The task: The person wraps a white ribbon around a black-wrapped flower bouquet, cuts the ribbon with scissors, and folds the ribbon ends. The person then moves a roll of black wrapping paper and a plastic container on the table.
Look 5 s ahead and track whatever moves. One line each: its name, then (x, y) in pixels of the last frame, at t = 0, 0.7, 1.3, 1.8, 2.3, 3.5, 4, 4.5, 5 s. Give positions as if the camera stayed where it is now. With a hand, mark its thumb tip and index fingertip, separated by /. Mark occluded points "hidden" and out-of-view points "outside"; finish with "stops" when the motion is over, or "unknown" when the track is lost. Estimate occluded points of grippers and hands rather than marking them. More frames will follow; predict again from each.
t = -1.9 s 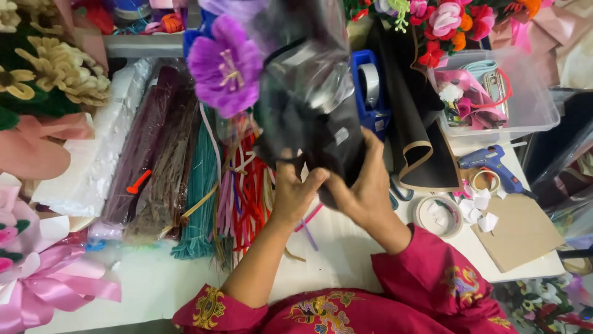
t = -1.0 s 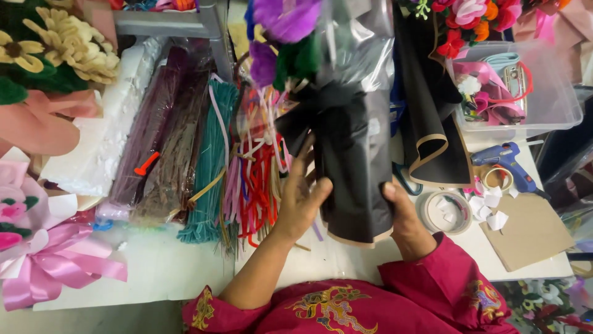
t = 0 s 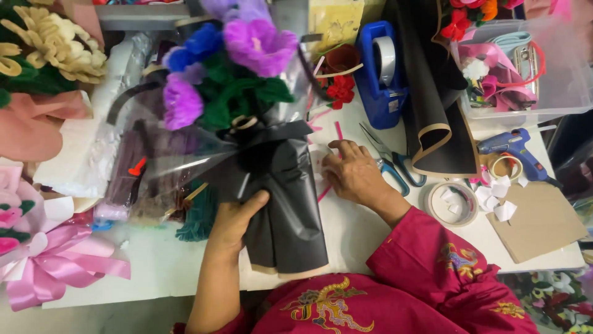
black-wrapped purple flower bouquet: (255, 139) (280, 125) (303, 124) (328, 146) (324, 142) stops
white satin ribbon roll: (324, 165) (355, 162) (385, 158) (380, 177) (322, 203) (302, 221) (314, 224) (315, 224) (319, 235)
left hand: (272, 191)/(253, 168) (284, 179)/(266, 152) (311, 171)/(288, 143) (329, 192)/(284, 158) (318, 205)/(312, 187) (289, 215)/(292, 198) (306, 219)/(306, 202) (306, 221)/(307, 202) (312, 233)/(314, 213)
right hand: (329, 176)/(326, 166) (334, 184)/(327, 142) (399, 158)/(384, 142) (394, 179)/(375, 164) (383, 184)/(363, 187) (377, 223)/(385, 226) (387, 204)/(396, 207) (411, 198)/(412, 192) (334, 241)/(327, 217)

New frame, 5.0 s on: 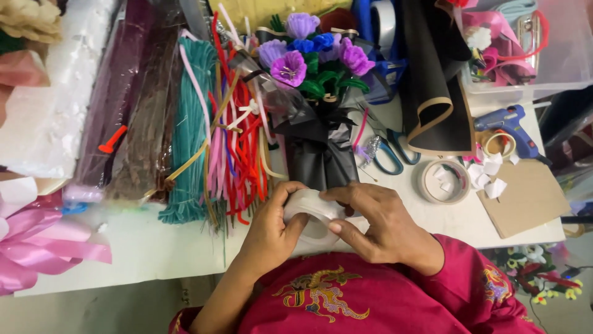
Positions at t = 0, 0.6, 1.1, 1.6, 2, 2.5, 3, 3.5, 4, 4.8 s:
white satin ribbon roll: (313, 216) (306, 231) (292, 242) (229, 234) (261, 236) (274, 210) (271, 147) (279, 165) (270, 162) (268, 165)
left hand: (305, 214)/(307, 192) (304, 224)/(311, 201) (288, 235)/(302, 201) (227, 240)/(233, 195) (255, 247)/(273, 212) (274, 217)/(286, 189) (268, 142)/(271, 126) (287, 170)/(272, 133) (258, 158)/(269, 144) (252, 152)/(266, 168)
right hand: (330, 223)/(322, 197) (323, 210)/(317, 207) (421, 141)/(420, 146) outside/(572, 142) (588, 144)/outside (321, 218)/(304, 213) (339, 158)/(334, 160) (324, 153)/(318, 157) (268, 139)/(258, 140) (252, 139)/(236, 126)

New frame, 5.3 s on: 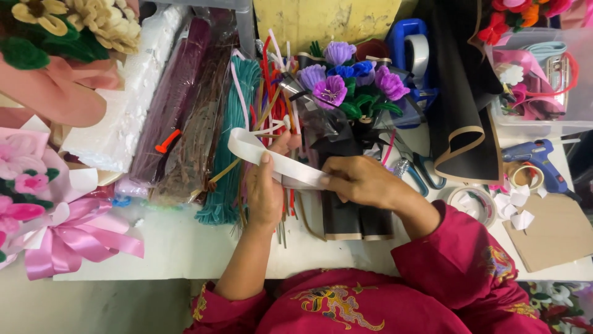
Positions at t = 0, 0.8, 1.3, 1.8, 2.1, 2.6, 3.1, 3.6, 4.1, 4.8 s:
left hand: (268, 151)/(289, 133) (268, 151)/(292, 131) (271, 147)/(291, 133) (263, 155)/(283, 150) (253, 156)/(272, 158) (284, 151)/(304, 147) (268, 159)/(283, 138) (267, 163)/(280, 141) (275, 160)/(288, 143) (377, 201)/(379, 182)
right hand: (325, 181)/(322, 183) (317, 169)/(330, 179) (325, 154)/(336, 161) (312, 143)/(324, 157) (302, 136)/(311, 150) (333, 190)/(342, 199) (342, 199)/(346, 204) (362, 213)/(371, 218) (359, 200)/(359, 173) (379, 201)/(372, 208)

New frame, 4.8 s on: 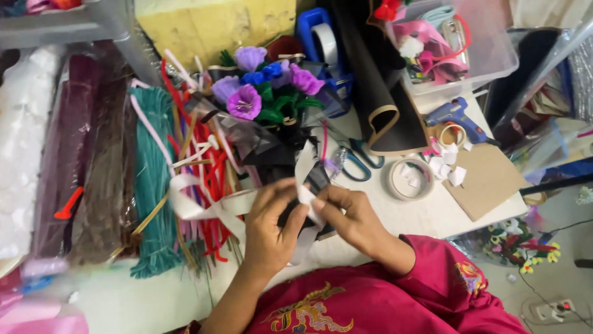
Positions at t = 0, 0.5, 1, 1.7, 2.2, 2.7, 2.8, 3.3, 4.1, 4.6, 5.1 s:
white satin ribbon roll: (237, 204) (245, 204) (239, 204) (241, 204) (253, 204) (257, 202) (256, 201) (252, 201) stops
blue-handled scissors: (351, 152) (351, 152) (354, 165) (410, 190) (398, 234) (391, 238) (392, 236) (389, 238) (389, 237) stops
left hand: (307, 206)/(306, 186) (302, 196)/(311, 197) (285, 188)/(302, 187) (285, 187)/(315, 191) (343, 195)/(358, 190) (349, 190)/(354, 202) (346, 189)/(357, 196) (347, 198)/(351, 216) (360, 196)/(364, 195) (362, 196)/(367, 198) (364, 196)/(369, 200)
right hand: (315, 202)/(312, 210) (365, 175)/(363, 162) (367, 183)/(369, 167) (428, 215)/(433, 188) (409, 261)/(387, 250) (396, 259)/(375, 254) (398, 256)/(377, 254) (390, 258)/(381, 258) (383, 254)/(378, 252) (383, 252)/(387, 252) (384, 250)/(392, 254)

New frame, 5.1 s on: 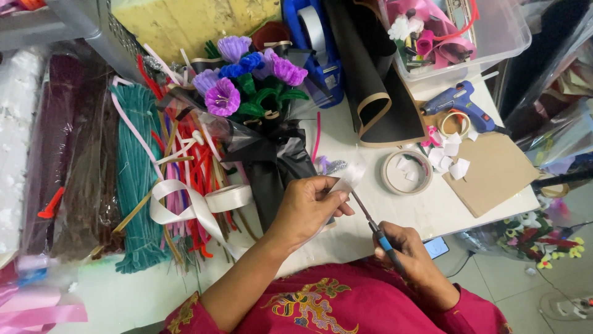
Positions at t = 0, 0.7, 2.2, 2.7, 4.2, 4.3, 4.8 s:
left hand: (348, 194)/(353, 198) (345, 193)/(352, 195) (356, 200)/(361, 191) stops

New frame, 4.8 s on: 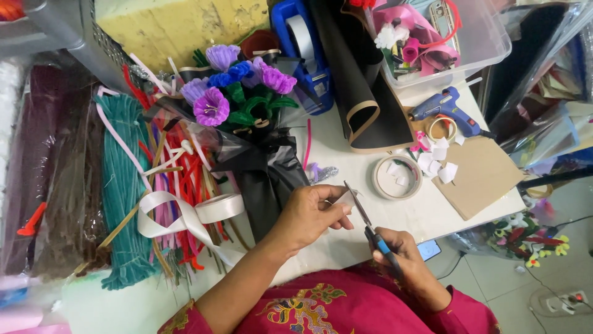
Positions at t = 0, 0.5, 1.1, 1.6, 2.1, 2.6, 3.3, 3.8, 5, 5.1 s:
blue-handled scissors: (374, 235) (373, 235) (371, 236) (372, 233) (370, 234) (367, 198) (352, 180) stops
left hand: (350, 208)/(357, 197) (352, 211)/(356, 200) (352, 212)/(355, 200) (350, 210)/(353, 197) (350, 211)/(354, 197) (308, 202)/(317, 189) (290, 211)/(295, 186) (293, 210)/(294, 180) (273, 219)/(275, 199) (274, 219)/(278, 200)
right hand: (372, 253)/(379, 258) (373, 256)/(377, 260) (374, 258)/(372, 261) (373, 254)/(377, 258) (372, 256)/(372, 261) (365, 217)/(381, 221) (358, 204)/(365, 191) (339, 218)/(340, 214) (423, 181)/(418, 170) (419, 180)/(417, 169)

